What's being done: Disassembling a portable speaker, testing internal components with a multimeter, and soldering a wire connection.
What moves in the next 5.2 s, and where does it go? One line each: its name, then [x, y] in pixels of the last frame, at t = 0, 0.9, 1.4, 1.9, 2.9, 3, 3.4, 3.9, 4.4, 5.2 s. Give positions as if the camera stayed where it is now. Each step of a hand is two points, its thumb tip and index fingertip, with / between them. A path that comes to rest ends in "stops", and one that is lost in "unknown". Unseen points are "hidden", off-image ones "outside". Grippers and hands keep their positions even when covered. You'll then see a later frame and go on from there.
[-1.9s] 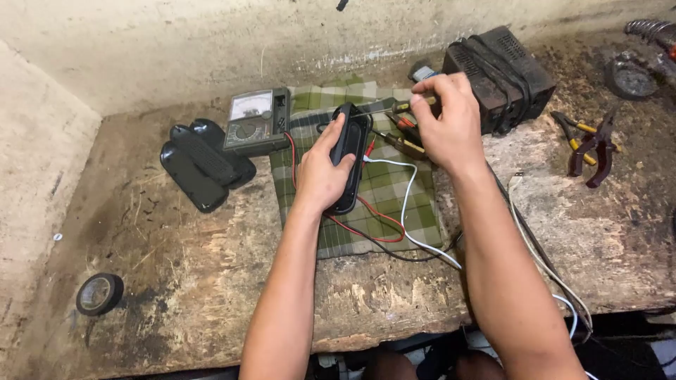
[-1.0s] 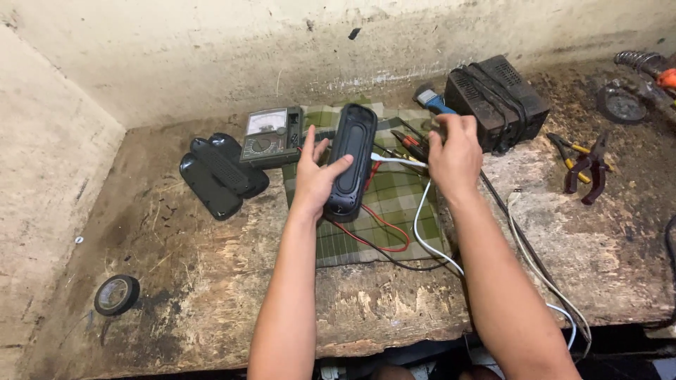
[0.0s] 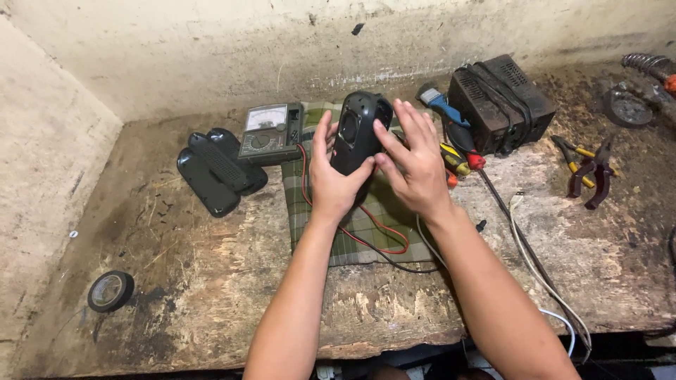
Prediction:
black portable speaker: [359, 142] [349, 142] [342, 147] [348, 155] [311, 158] [312, 159] [313, 158] [340, 161] [356, 150] [339, 155]
white charging cable: [425, 236] [445, 156] [471, 230] [456, 241] [333, 238] [335, 241] [343, 245] [406, 200] [425, 207] [421, 199]
left hand: [372, 161]/[325, 113] [350, 143]/[309, 115] [318, 134]/[345, 127] [312, 128]/[356, 130] [278, 156]/[343, 124] [278, 157]/[345, 122] [280, 155]/[345, 124] [328, 128]/[321, 128] [328, 138]/[321, 115] [307, 136]/[332, 138]
right hand: [377, 154]/[373, 124] [428, 163]/[429, 121] unknown

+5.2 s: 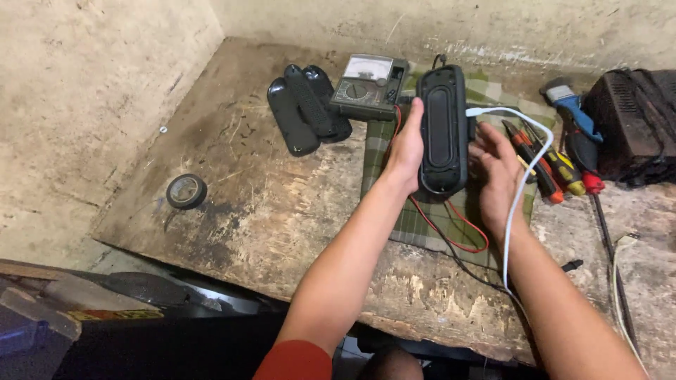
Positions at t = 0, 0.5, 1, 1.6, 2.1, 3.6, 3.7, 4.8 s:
black portable speaker: [444, 131] [429, 127] [441, 135] [441, 128] [457, 112] [471, 137] [472, 144] [460, 171]
white charging cable: [514, 206] [498, 220] [504, 227] [510, 229] [491, 234] [538, 229] [539, 225] [585, 276]
left hand: [422, 100]/[439, 110] [412, 98]/[426, 107] [460, 120]/[438, 117] [436, 100]/[448, 104] [425, 92]/[441, 81] [451, 116]/[438, 101] [452, 123]/[437, 107] [455, 143]/[418, 141]
right hand: [482, 157]/[481, 128] [491, 159]/[487, 149] [532, 154]/[537, 142] [578, 125]/[560, 116] [459, 178]/[477, 131] [544, 134]/[554, 111] [542, 136]/[552, 112] [512, 232]/[521, 206]

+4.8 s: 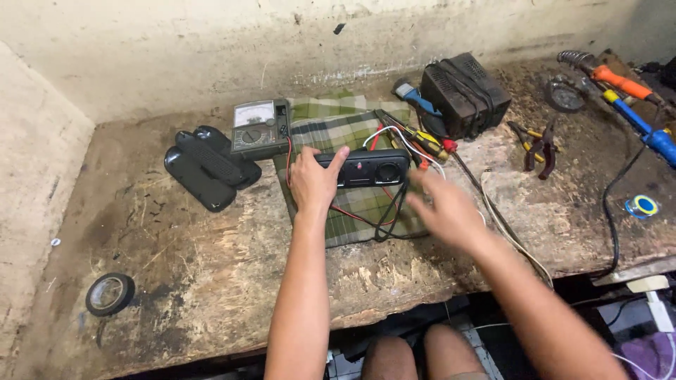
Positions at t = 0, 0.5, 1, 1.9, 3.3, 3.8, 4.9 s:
black portable speaker: [359, 169] [363, 166] [362, 168] [351, 148] [352, 146] stops
yellow and black screwdriver: [419, 134] [419, 134] [419, 134] hidden [353, 192] [351, 191] [364, 185]
left hand: [346, 150]/[319, 157] [347, 146]/[321, 154] [360, 158]/[333, 142] [332, 137]/[322, 135] [331, 133]/[324, 134] [332, 134]/[324, 133] [332, 139]/[333, 131]

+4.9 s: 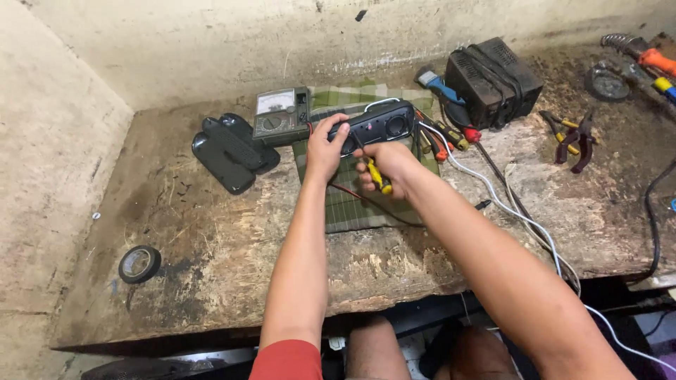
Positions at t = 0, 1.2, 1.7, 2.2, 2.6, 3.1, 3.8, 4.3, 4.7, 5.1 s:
yellow and black screwdriver: [374, 170] [368, 175] [367, 174] [359, 175] [360, 176] [361, 178] [357, 177] [366, 180] [372, 179] [375, 166]
left hand: [346, 124]/[347, 116] [342, 121]/[346, 113] [342, 121]/[346, 114] [342, 120]/[347, 113] [344, 121]/[347, 113] [362, 150]/[353, 173] [358, 147]/[359, 162] [349, 145]/[353, 160] [340, 136]/[340, 125] [352, 133]/[352, 130]
right hand: [364, 147]/[358, 153] [352, 138]/[348, 146] [352, 132]/[349, 143] [349, 129]/[348, 140] [353, 135]/[346, 139] [349, 133]/[346, 141] [354, 130]/[348, 139] [351, 133]/[349, 143] [352, 132]/[354, 144] [382, 113]/[381, 124]

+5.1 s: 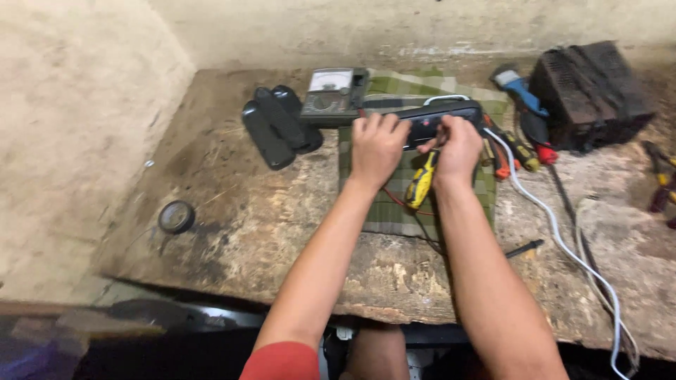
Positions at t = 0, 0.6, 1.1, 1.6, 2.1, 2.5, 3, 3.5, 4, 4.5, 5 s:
yellow and black screwdriver: [424, 174] [429, 171] [407, 202] [407, 199] [400, 199] [399, 200] [400, 189] [395, 199] [391, 192] [385, 191] [397, 190]
left hand: [406, 133]/[407, 129] [374, 126]/[374, 136] [262, 156]/[244, 151] [392, 143]/[391, 106] [385, 143]/[389, 107] [386, 142]/[388, 108] [380, 140]/[390, 112] [378, 138]/[392, 110] [381, 140]/[372, 134] [400, 177]/[391, 195] [368, 123]/[378, 110]
right hand: [446, 116]/[441, 129] [444, 114]/[446, 131] [385, 148]/[389, 135] [387, 154]/[383, 153] [386, 153]/[381, 155] [386, 155]/[382, 158] [386, 146]/[381, 148] [385, 145]/[385, 150] [386, 142]/[378, 146] [391, 141]/[372, 153] [390, 154]/[378, 162]

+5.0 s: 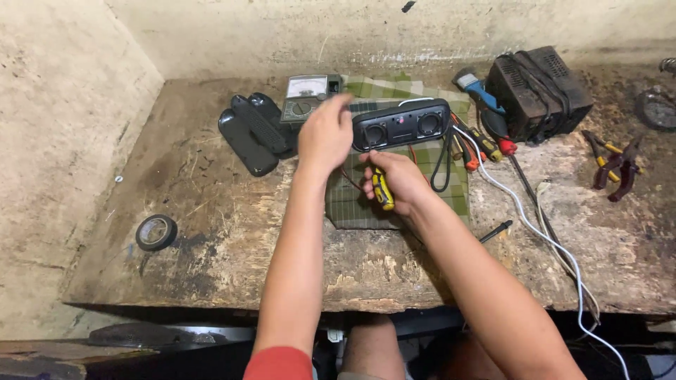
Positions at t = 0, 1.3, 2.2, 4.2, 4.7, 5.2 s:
yellow and black screwdriver: [380, 184] [368, 169] [383, 181] [372, 173] [383, 176] [400, 182]
left hand: [350, 122]/[357, 110] [356, 131]/[371, 111] [356, 130]/[370, 111] unknown
right hand: [371, 151]/[361, 158] [361, 137]/[359, 149] [369, 141]/[364, 152] [363, 132]/[361, 139] [366, 129]/[365, 141] [372, 135]/[376, 137]

